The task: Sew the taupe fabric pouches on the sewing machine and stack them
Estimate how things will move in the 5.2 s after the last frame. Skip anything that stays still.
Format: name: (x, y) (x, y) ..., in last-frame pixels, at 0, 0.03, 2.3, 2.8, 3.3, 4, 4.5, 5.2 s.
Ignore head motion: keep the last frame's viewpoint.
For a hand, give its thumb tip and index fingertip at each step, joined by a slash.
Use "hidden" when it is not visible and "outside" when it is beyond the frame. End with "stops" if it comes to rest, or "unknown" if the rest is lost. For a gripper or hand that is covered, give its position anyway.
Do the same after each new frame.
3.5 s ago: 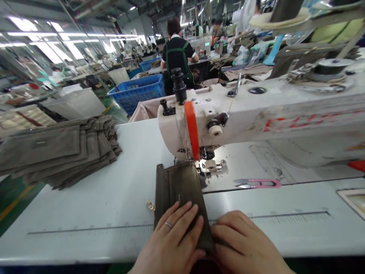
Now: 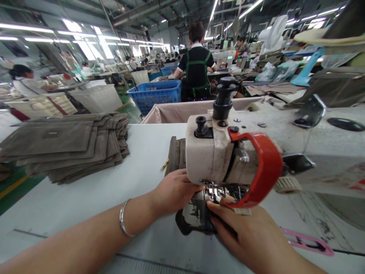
taupe fabric pouch: (180, 161) (180, 161) (170, 211) (169, 215) (168, 227) (170, 226) (170, 225) (173, 204)
left hand: (201, 189)/(206, 190) (201, 190)/(206, 191) (189, 242)/(213, 208) (192, 247)/(214, 209) (194, 255)/(213, 227) (201, 257)/(212, 236) (201, 261)/(213, 241) (206, 243)/(216, 228)

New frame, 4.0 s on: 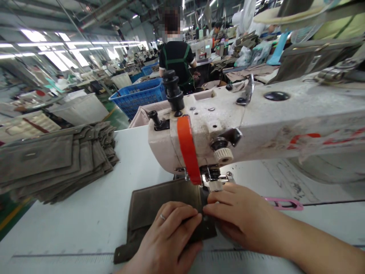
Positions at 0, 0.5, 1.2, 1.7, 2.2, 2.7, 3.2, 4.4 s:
taupe fabric pouch: (164, 218) (164, 217) (165, 198) (165, 183) (165, 179) (165, 181) (163, 181) (163, 173)
left hand: (195, 238)/(203, 217) (196, 241)/(204, 221) (198, 225)/(206, 210) (196, 203)/(199, 189) (195, 198)/(198, 195) (194, 197)/(199, 196) (194, 194)/(200, 195) (193, 183)/(198, 186)
right hand: (218, 217)/(205, 216) (218, 221)/(213, 226) (217, 206)/(199, 196) (219, 194)/(209, 188) (210, 199)/(206, 197) (209, 199)/(202, 201) (208, 198)/(199, 200) (207, 188)/(202, 188)

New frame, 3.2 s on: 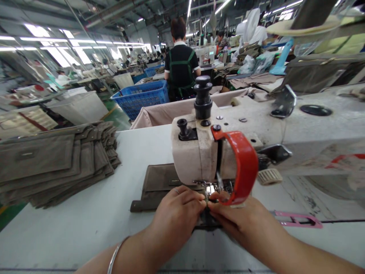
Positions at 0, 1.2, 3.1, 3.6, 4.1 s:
taupe fabric pouch: (170, 189) (169, 180) hidden hidden hidden
taupe fabric pouch: (31, 158) (31, 158) (31, 158) (31, 156) (20, 178)
left hand: (204, 205)/(209, 207) (200, 192)/(206, 195) outside (49, 164)/(48, 154) (71, 204)/(70, 204)
right hand: (219, 210)/(208, 211) (215, 197)/(209, 198) unknown

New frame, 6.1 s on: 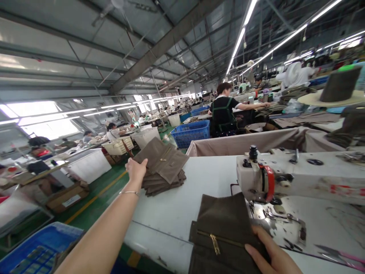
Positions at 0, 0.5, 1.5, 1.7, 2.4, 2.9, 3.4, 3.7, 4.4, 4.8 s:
taupe fabric pouch: hidden (244, 271) outside outside (226, 211) (232, 215) (233, 214) (233, 214) (232, 211) (233, 209)
taupe fabric pouch: (163, 160) (168, 165) stops
left hand: (158, 154)/(156, 151) (242, 267)/(243, 246) outside/(244, 262) outside/(243, 262) unknown

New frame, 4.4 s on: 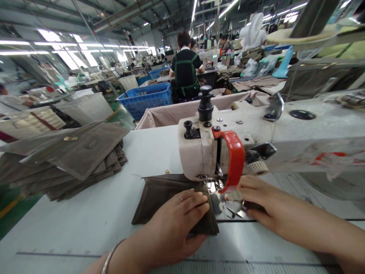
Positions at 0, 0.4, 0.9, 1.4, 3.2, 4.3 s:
taupe fabric pouch: (174, 204) (173, 202) (173, 195) (176, 191) (173, 169) (188, 244)
left hand: (205, 239)/(212, 208) (195, 213)/(214, 203) (205, 208)/(215, 200) (205, 219)/(212, 215) (201, 185)/(204, 186) (195, 203)/(211, 203)
right hand: (248, 207)/(229, 201) (227, 231)/(214, 234) (224, 233)/(212, 231) (226, 226)/(213, 225) (220, 207)/(208, 195) (223, 217)/(206, 204)

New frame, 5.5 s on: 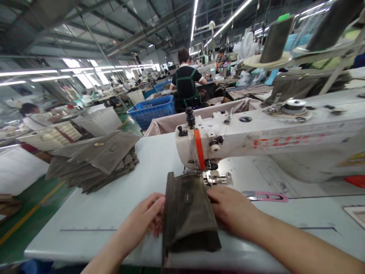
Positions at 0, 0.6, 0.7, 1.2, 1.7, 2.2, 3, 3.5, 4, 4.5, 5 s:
taupe fabric pouch: (189, 212) (190, 213) (190, 214) (188, 213) (186, 197) (184, 181) (179, 160) (178, 159) (175, 200) (177, 204) (176, 190)
left hand: (163, 199)/(169, 202) (209, 255)/(217, 245) (209, 256)/(217, 247) (209, 255)/(215, 254) (202, 235)/(212, 233) (198, 209)/(206, 207) (197, 180)/(201, 180) (196, 178)/(200, 177) (208, 235)/(205, 201) (204, 220)/(210, 207) (202, 205)/(208, 196)
right hand: (209, 211)/(205, 212) (229, 265)/(222, 267) (228, 266)/(222, 267) (227, 257)/(217, 256) (221, 238)/(210, 234) (216, 218)/(205, 212) (211, 194)/(204, 192) (210, 194)/(203, 192) (215, 197)/(203, 192) (218, 196)/(208, 195) (218, 194)/(204, 191)

